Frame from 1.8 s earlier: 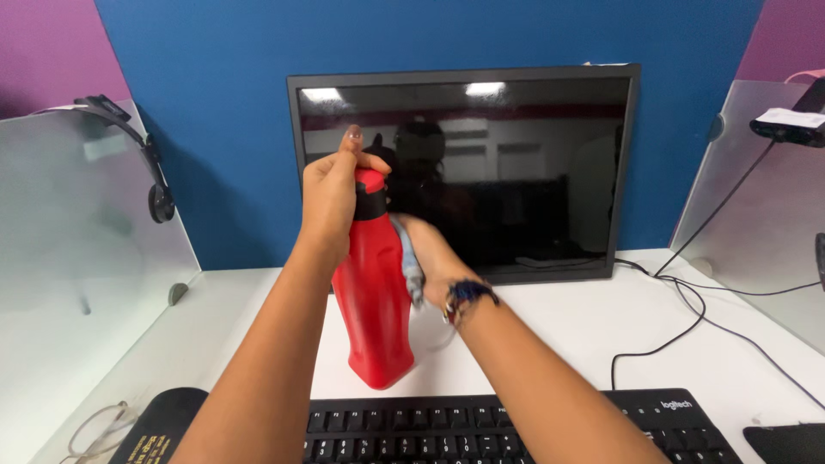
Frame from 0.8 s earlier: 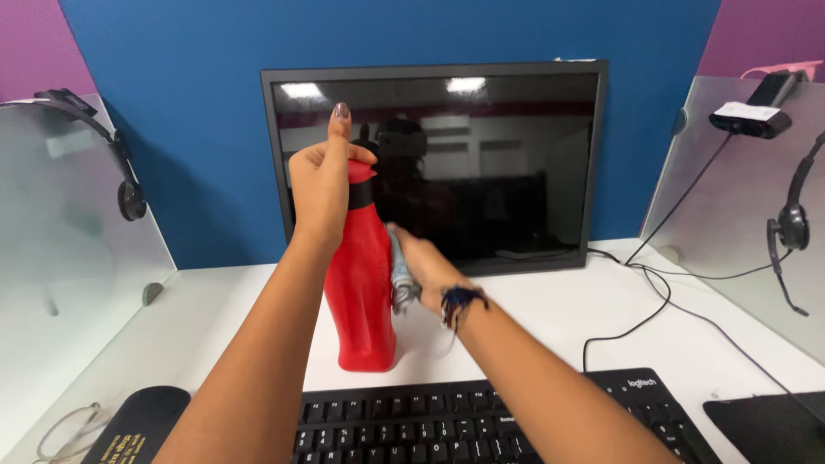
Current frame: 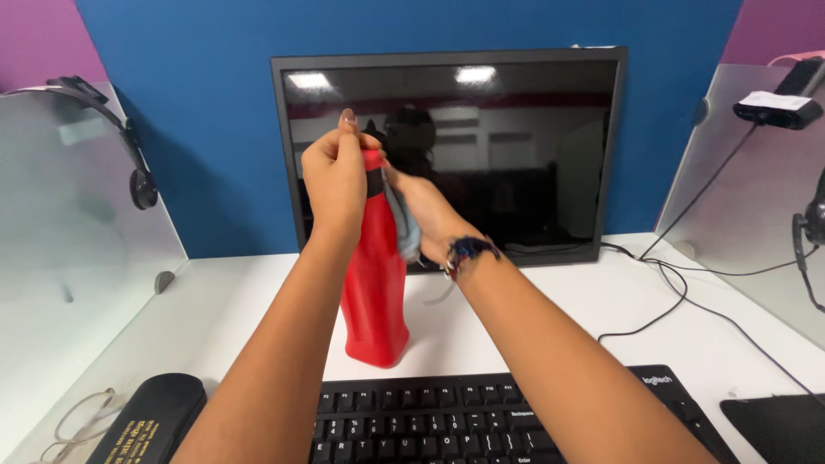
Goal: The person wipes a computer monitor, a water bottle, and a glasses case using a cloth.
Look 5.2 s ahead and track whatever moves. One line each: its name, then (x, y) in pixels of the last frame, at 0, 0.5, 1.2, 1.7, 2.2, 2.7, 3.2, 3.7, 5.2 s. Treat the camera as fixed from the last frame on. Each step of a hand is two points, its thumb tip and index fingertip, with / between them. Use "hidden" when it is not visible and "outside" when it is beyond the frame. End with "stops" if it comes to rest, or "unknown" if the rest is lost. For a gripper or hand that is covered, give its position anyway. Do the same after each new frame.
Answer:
red water bottle: (374, 263) (368, 262) (368, 266) (309, 225) (286, 218) (303, 215) (322, 240) (314, 238) (316, 216)
light blue cloth: (405, 227) (406, 234) (401, 237) (336, 187) (364, 299) (364, 312) (366, 244) (373, 286) (379, 238)
left hand: (347, 114)/(375, 152) (350, 117)/(376, 152) (383, 207)/(366, 202) (302, 148)/(285, 170) (226, 133)/(223, 148) (275, 140)/(258, 151) (304, 165)/(297, 169) (284, 144)/(295, 159) (269, 167)/(304, 171)
right hand: (387, 162)/(360, 179) (388, 190)/(365, 206) (406, 186)/(393, 202) (332, 187)/(336, 173) (385, 244)/(347, 250) (393, 240)/(372, 265) (382, 199)/(346, 220) (366, 252)/(332, 263) (393, 234)/(368, 242)

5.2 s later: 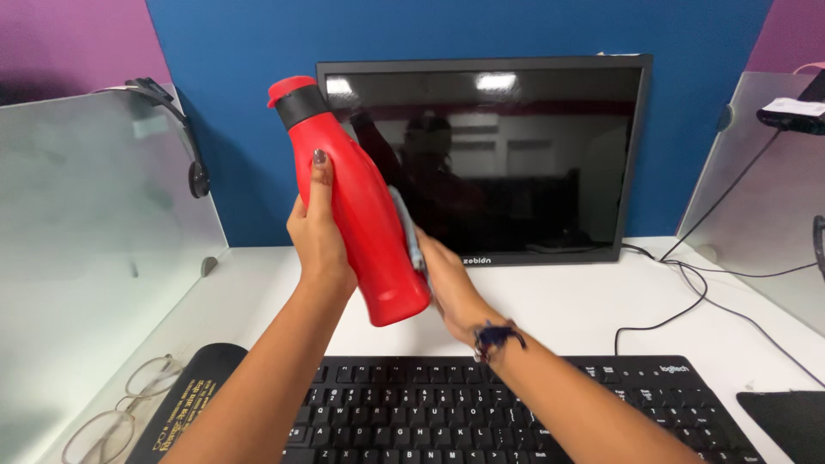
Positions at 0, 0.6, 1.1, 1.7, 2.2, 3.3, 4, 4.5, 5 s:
red water bottle: (355, 209) (372, 187) (353, 188) (337, 197) (362, 208) (328, 191) (390, 244) (390, 250) (390, 251)
light blue cloth: (407, 232) (447, 224) (432, 240) (408, 260) (415, 210) (404, 303) (430, 238) (419, 249) (401, 285)
left hand: (318, 162)/(344, 167) (379, 147)/(337, 159) (354, 151)/(313, 149) (319, 154)/(297, 161) (329, 162)/(342, 160) (310, 159)/(277, 141) (414, 219)/(365, 207) (343, 137)/(366, 146) (413, 143)/(410, 166)
right hand: (421, 228)/(397, 236) (450, 233)/(414, 233) (431, 227)/(423, 245) (413, 284)/(426, 262) (409, 210)/(389, 209) (418, 269)/(399, 264) (425, 247)/(426, 221) (431, 270)/(417, 234) (415, 319)/(390, 308)

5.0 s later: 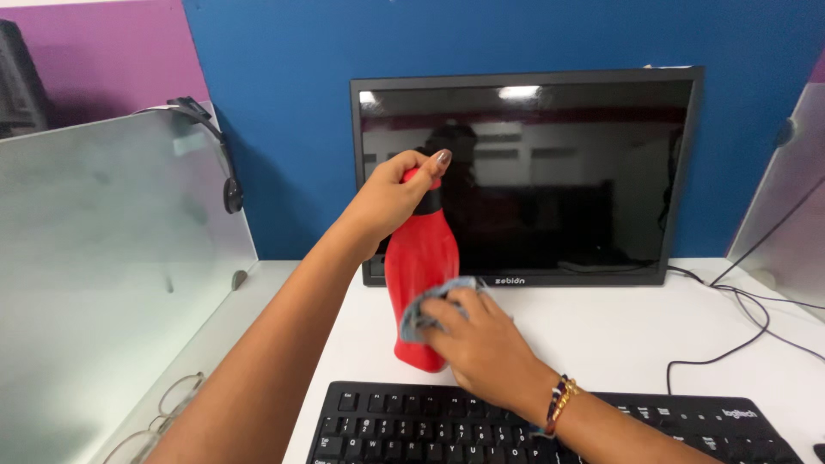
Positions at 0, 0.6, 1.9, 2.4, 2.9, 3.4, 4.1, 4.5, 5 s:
red water bottle: (420, 268) (418, 267) (409, 272) (400, 270) (357, 280) (308, 288) (365, 253) (370, 223) (339, 223)
light blue cloth: (432, 304) (442, 310) (408, 168) (439, 293) (406, 329) (368, 312) (450, 356) (437, 334) (452, 311)
left hand: (446, 157)/(442, 180) (442, 196)/(425, 175) (386, 176)/(371, 173) (408, 186)/(389, 174) (350, 199)/(323, 215) (254, 216)/(272, 232) (265, 171)/(318, 174) (287, 156)/(332, 182) (249, 162)/(295, 180)
right hand: (446, 340)/(420, 327) (466, 309)/(439, 308) (420, 156)/(400, 175) (441, 264)/(428, 278) (394, 291)/(381, 298) (370, 308)/(364, 297) (435, 299)/(413, 287) (455, 310)/(439, 286) (465, 291)/(454, 272)

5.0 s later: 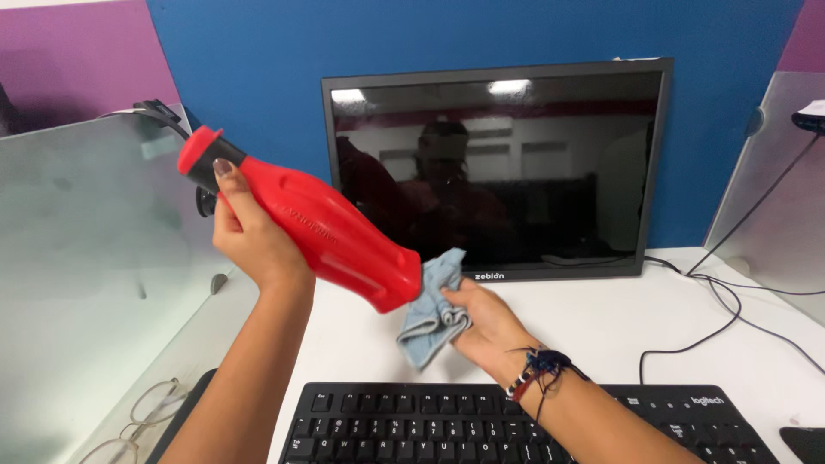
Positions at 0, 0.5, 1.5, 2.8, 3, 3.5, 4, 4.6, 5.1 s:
red water bottle: (313, 226) (347, 245) (287, 225) (165, 186) (158, 189) (143, 192) (166, 198) (238, 216) (256, 223)
light blue cloth: (433, 309) (431, 331) (363, 276) (321, 299) (325, 273) (302, 264) (285, 285) (333, 310) (337, 314)
left hand: (218, 168)/(268, 184) (249, 184)/(301, 185) (267, 184)/(257, 188) (203, 179)/(149, 154) (204, 193)/(151, 169) (198, 207)/(151, 180) (221, 204)/(172, 183) (281, 209)/(233, 197) (297, 223)/(243, 211)
right hand: (446, 289)/(435, 271) (431, 266)/(415, 273) (371, 285)/(360, 271) (331, 332)/(307, 310) (321, 297)/(312, 285) (278, 280)/(264, 273) (277, 318)/(254, 320) (366, 328)/(331, 337) (338, 345)/(320, 337)

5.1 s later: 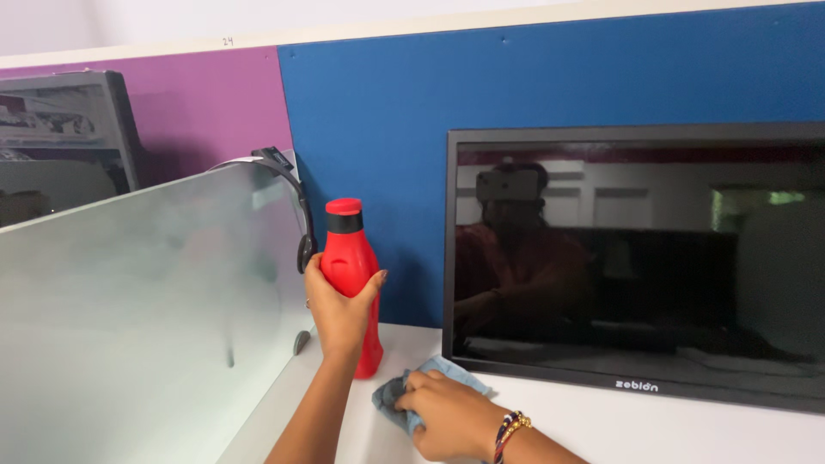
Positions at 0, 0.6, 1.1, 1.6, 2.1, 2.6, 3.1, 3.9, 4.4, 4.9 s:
red water bottle: (351, 286) (351, 280) (342, 268) (340, 257) (340, 260) (322, 276) stops
light blue cloth: (423, 387) (422, 381) (407, 359) (408, 337) (406, 333) (411, 394) (534, 405) (411, 410) (461, 422) (478, 322)
black glasses case: outside outside outside outside outside outside outside (303, 429) (411, 387) (467, 373)
left hand: (386, 274)/(329, 254) (381, 302)/(319, 271) (373, 291)/(311, 274) (373, 285)/(311, 269) (373, 312)/(301, 280) (358, 399)/(330, 367) outside/(323, 426) (351, 389)/(334, 319) (383, 320)/(412, 325) (424, 297)/(473, 292)
right hand: (423, 430)/(401, 411) (419, 426)/(394, 408) (395, 400)/(378, 384) (388, 369)/(374, 357) (394, 361)/(379, 354) (433, 435)/(396, 430) (539, 447)/(504, 416) (433, 424)/(409, 398) (471, 420)/(443, 377) (476, 336)/(470, 310)

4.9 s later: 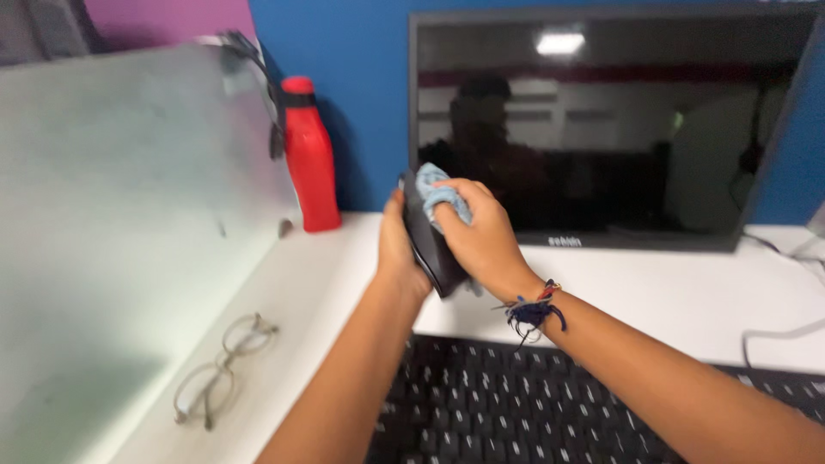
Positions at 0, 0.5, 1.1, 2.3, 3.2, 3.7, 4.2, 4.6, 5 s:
light blue cloth: (441, 200) (493, 214) (493, 292) (506, 262) (554, 233) (500, 256) (521, 246) (515, 232) (486, 207)
black glasses case: (432, 238) (472, 243) (484, 253) (489, 267) (524, 276) (478, 248) (506, 283) (503, 251) (478, 224)
left hand: (396, 190)/(437, 186) (444, 206)/(482, 208) (467, 222)/(504, 237) (470, 226)/(502, 238) (519, 245)/(500, 239) (473, 231)/(476, 225) (495, 236)/(526, 254) (497, 214)/(522, 217) (458, 202)/(483, 209)
right hand: (439, 210)/(434, 192) (484, 213)/(479, 200) (490, 312)/(491, 278) (490, 275)/(496, 254) (550, 233)/(547, 217) (512, 285)/(505, 247) (534, 263)/(517, 238) (518, 265)/(502, 239) (472, 198)/(471, 191)

